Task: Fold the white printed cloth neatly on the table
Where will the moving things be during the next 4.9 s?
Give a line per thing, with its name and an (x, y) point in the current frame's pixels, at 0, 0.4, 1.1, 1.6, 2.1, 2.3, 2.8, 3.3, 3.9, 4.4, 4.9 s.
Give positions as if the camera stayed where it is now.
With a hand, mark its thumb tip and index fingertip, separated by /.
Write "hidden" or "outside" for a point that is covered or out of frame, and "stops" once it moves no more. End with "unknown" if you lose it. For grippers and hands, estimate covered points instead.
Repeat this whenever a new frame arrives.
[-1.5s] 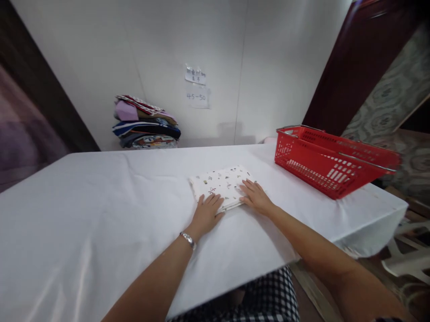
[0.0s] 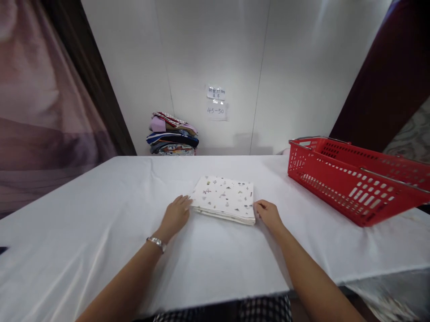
left hand: (189, 209)/(195, 201) (245, 220)/(245, 206) (257, 227)/(257, 212) (222, 223)/(228, 212) (187, 214)/(185, 203) (187, 212)/(184, 201) (188, 210)/(185, 199) (184, 210)/(184, 201) (185, 210)/(186, 202) (183, 211)/(189, 204) unknown
right hand: (257, 204)/(254, 207) (260, 201)/(257, 204) (235, 193)/(237, 185) (243, 196)/(243, 189) (227, 212)/(223, 205) (227, 220)/(220, 210) (227, 221)/(221, 209) (229, 215)/(222, 211) (227, 223)/(221, 210) (237, 220)/(222, 210) (246, 220)/(230, 208)

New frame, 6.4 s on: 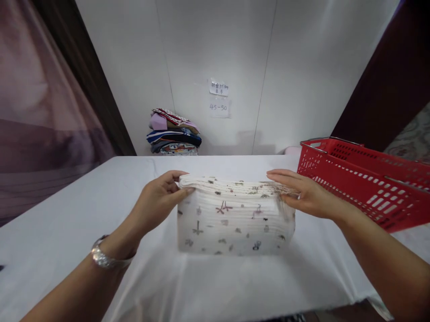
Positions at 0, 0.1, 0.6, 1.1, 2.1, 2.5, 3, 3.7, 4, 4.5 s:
white printed cloth: (236, 215) (230, 223) stops
left hand: (194, 189)/(191, 178) (197, 186)/(193, 178) (203, 191)/(201, 189) (212, 192)/(211, 191) (221, 193)/(221, 193) stops
right hand: (282, 195)/(267, 178) (272, 193)/(258, 179) (249, 196)/(245, 191) (247, 196)/(246, 194) (251, 197)/(250, 193) (250, 195)/(251, 194) (250, 195)/(248, 194) (258, 187)/(258, 191) (252, 195)/(255, 194) (253, 191)/(255, 191)

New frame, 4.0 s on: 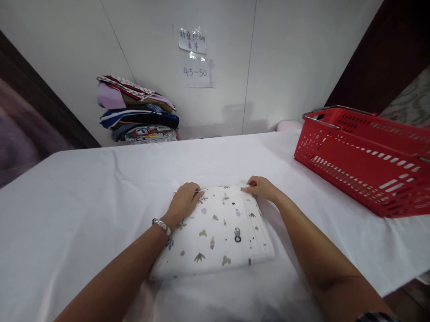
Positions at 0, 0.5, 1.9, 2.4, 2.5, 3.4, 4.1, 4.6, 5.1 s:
white printed cloth: (218, 227) (217, 226) (217, 224) (217, 224) (217, 224) (217, 224) (211, 222) (227, 228) (226, 224)
left hand: (202, 192)/(200, 194) (202, 191)/(200, 193) (224, 213)/(226, 193) (199, 205)/(195, 190) (199, 205)/(194, 189) (198, 203)/(194, 189) (184, 192)/(185, 196) (189, 235)/(186, 246) (188, 237)/(187, 245)
right hand: (244, 189)/(248, 188) (245, 185)/(247, 184) (217, 218)/(214, 194) (223, 206)/(228, 187) (225, 204)/(230, 186) (248, 225)/(250, 205) (253, 233)/(250, 215) (234, 186)/(228, 179) (201, 201)/(203, 191)

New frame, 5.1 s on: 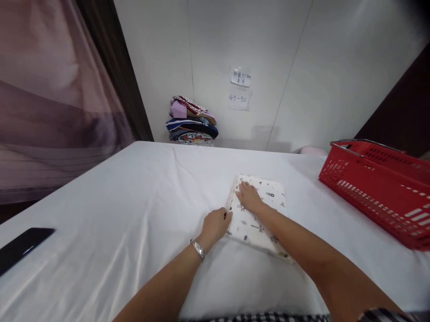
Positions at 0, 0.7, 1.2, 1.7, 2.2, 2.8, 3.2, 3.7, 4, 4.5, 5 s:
left hand: (230, 213)/(226, 220) (233, 215)/(228, 211) (233, 214)/(229, 209) (232, 214)/(229, 214) (232, 214)/(227, 222) (231, 212)/(227, 222) (233, 213)/(228, 219) stops
right hand: (237, 192)/(238, 186) (244, 187)/(235, 188) (244, 187)/(238, 188) (243, 185)/(238, 188) (238, 186)/(234, 188) (238, 186)/(229, 185) (241, 190)/(230, 190) (237, 189)/(233, 192) (235, 189)/(229, 190) (231, 190)/(232, 182) (229, 188)/(231, 180)

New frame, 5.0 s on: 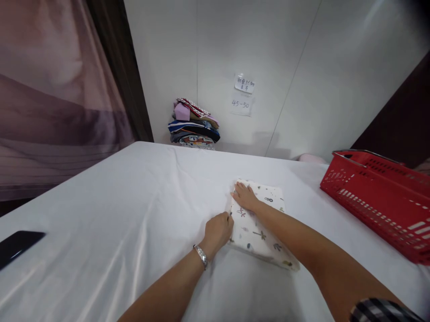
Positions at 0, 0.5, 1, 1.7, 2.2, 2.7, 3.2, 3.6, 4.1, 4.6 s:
white printed cloth: (259, 220) (258, 221) (257, 218) (259, 211) (259, 211) (259, 211) (256, 214) (269, 209) (274, 211) (273, 209)
left hand: (230, 217)/(229, 225) (230, 218)/(228, 224) (229, 218)/(228, 224) (230, 224)/(230, 222) (228, 218)/(227, 222) (245, 211)/(243, 204) (235, 207)/(240, 202) (257, 220)/(259, 214) (255, 216)/(256, 212) (237, 195)/(244, 190)
right hand: (232, 193)/(234, 185) (234, 189)/(235, 182) (230, 192)/(233, 185) (222, 218)/(222, 208) (243, 245)/(244, 225) (232, 267)/(229, 241) (281, 228)/(286, 214) (296, 212)/(294, 200) (270, 232)/(265, 228) (259, 235)/(254, 224)

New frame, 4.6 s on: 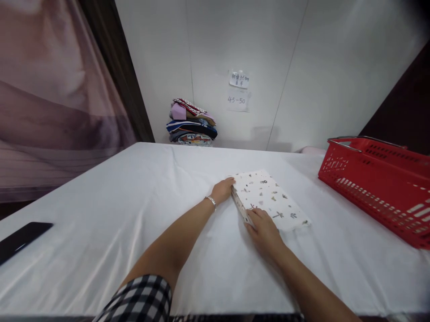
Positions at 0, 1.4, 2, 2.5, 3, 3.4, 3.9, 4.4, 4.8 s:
white printed cloth: (266, 199) (268, 201) (253, 192) stops
left hand: (230, 187)/(237, 182) (236, 180)/(236, 176) (226, 201)/(220, 191) (235, 207)/(237, 206) stops
right hand: (249, 223)/(244, 213) (256, 238)/(244, 223) (283, 221)/(271, 209) (260, 211)/(255, 209) (261, 211)/(255, 212) (275, 207)/(268, 204) (291, 215)/(290, 209) stops

